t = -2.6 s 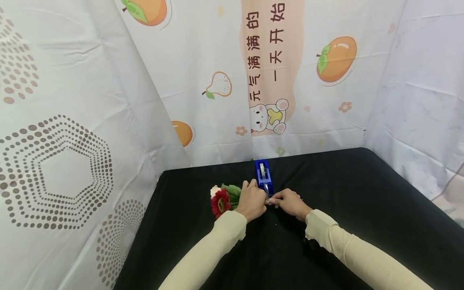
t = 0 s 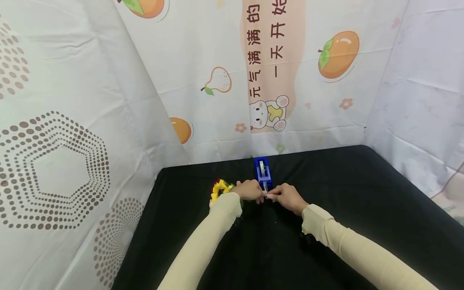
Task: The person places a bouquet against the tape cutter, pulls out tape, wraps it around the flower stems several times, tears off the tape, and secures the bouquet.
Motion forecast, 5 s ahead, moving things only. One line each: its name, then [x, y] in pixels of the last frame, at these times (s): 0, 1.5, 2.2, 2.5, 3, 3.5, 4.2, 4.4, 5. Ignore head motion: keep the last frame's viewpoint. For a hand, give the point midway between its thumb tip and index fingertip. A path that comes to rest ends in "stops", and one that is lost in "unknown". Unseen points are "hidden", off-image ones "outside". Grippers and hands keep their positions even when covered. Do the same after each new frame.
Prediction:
left hand: [269, 198] [265, 197] [265, 193] [264, 191] [264, 192] [264, 191] [265, 191] [266, 194] [266, 188]

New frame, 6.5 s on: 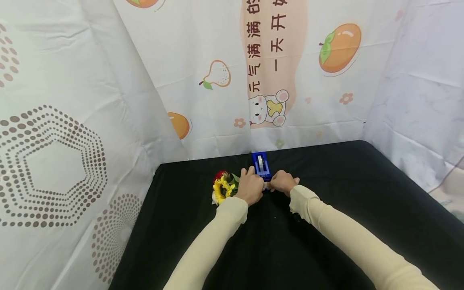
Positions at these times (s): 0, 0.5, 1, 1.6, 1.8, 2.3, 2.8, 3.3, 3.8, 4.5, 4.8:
bouquet of artificial flowers: [232, 186] [232, 180] [227, 182] [227, 181] [228, 176] [226, 180] [229, 173] [231, 174] [261, 159] [269, 153] [269, 154]
left hand: [264, 190] [263, 190] [261, 191] [261, 190] [263, 188] [262, 197] [264, 187] [267, 187] [263, 189] [267, 178] [267, 178]
right hand: [274, 188] [269, 186] [266, 191] [268, 189] [268, 191] [265, 194] [268, 190] [269, 192] [282, 180] [285, 178] [286, 179]

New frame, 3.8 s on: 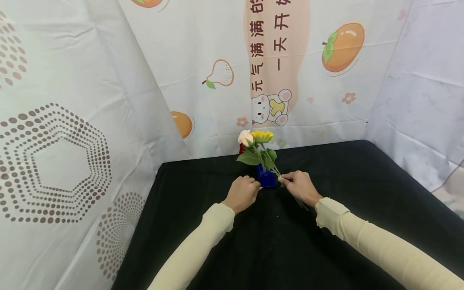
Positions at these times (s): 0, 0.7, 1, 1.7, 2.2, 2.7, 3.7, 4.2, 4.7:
bouquet of artificial flowers: [264, 158] [272, 152] [271, 153] [286, 150] [298, 149] [310, 150] [330, 157] [332, 159] [334, 161]
left hand: [266, 188] [270, 177] stops
right hand: [284, 179] [288, 177] [288, 178] [302, 175] [313, 174] [325, 175] [345, 181] [346, 184] [347, 186]

